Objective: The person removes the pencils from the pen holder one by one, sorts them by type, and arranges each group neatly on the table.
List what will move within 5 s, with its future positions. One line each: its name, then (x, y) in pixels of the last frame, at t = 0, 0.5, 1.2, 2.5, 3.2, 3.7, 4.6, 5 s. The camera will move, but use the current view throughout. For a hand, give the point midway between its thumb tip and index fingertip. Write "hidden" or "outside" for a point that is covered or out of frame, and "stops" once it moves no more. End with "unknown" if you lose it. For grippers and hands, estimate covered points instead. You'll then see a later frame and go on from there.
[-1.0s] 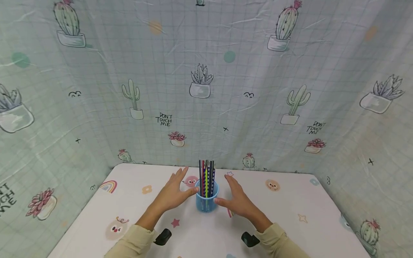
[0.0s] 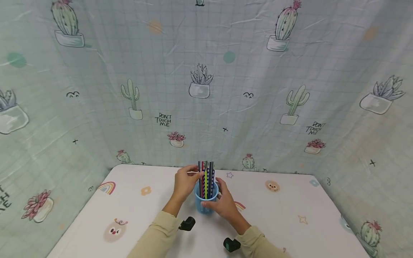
black and white striped pencil: (199, 182) (200, 182) (195, 173) (178, 164) (166, 173) (159, 180) (149, 188) (147, 192)
left hand: (200, 170) (199, 170) (194, 161) (174, 150) (163, 158) (157, 165) (151, 173) (149, 179)

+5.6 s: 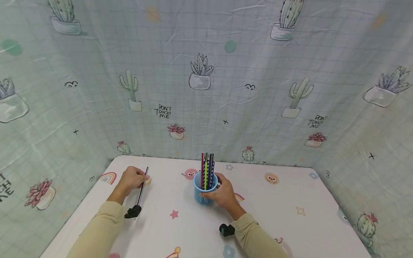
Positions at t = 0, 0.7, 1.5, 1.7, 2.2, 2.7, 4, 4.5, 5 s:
black and white striped pencil: (141, 193) (134, 199) (127, 203) (127, 204) (124, 206) (125, 206) (122, 209) (121, 209) (123, 213)
left hand: (145, 179) (140, 187) (135, 191) (134, 193) (134, 196) (134, 196) (133, 197) (133, 196) (134, 193)

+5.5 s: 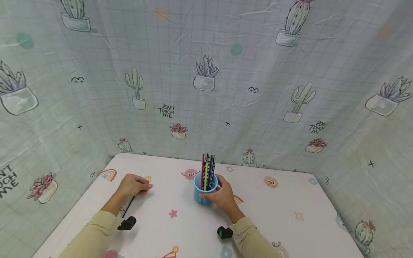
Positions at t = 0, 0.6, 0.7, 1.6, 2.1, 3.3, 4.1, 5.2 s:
left hand: (147, 186) (170, 186) (174, 185) (199, 178) (205, 180) stops
right hand: (205, 185) (205, 184) (205, 184) (205, 184) (205, 184) (208, 168) (201, 168) (211, 156)

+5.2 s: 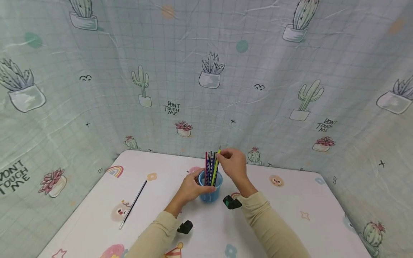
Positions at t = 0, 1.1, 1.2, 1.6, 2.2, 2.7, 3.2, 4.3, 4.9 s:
neon yellow pencil: (216, 168) (231, 147) (232, 147) (238, 147) (241, 154) (242, 160) (242, 166) (241, 177) (240, 183)
right hand: (216, 155) (232, 132) (233, 132) (240, 131) (243, 137) (243, 143) (241, 149) (239, 160) (237, 166)

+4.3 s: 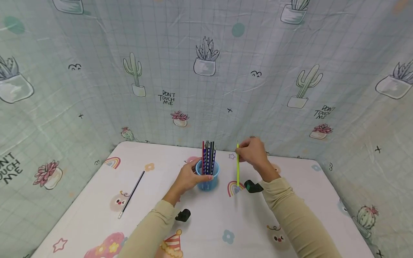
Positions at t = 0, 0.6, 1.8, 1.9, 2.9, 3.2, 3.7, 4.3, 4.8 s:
neon yellow pencil: (238, 167) (237, 173) (236, 185) (236, 186) (235, 197) (235, 198) (234, 199) stops
right hand: (235, 150) (234, 156) (233, 170) (233, 171) (231, 182) (231, 183) (231, 185) (231, 185) (232, 182)

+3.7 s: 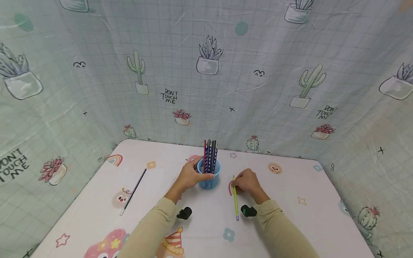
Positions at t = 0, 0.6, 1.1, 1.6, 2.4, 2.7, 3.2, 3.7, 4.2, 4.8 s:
red striped pencil: (205, 161) (205, 161) (205, 161) (205, 161) (205, 161) (205, 161) (205, 161) (205, 159) (202, 157) (194, 145)
left hand: (208, 166) (208, 166) (208, 166) (208, 165) (208, 166) (209, 166) (209, 165) (204, 152) (202, 147) (192, 135)
right hand: (232, 184) (233, 184) (233, 181) (225, 174) (208, 169) stops

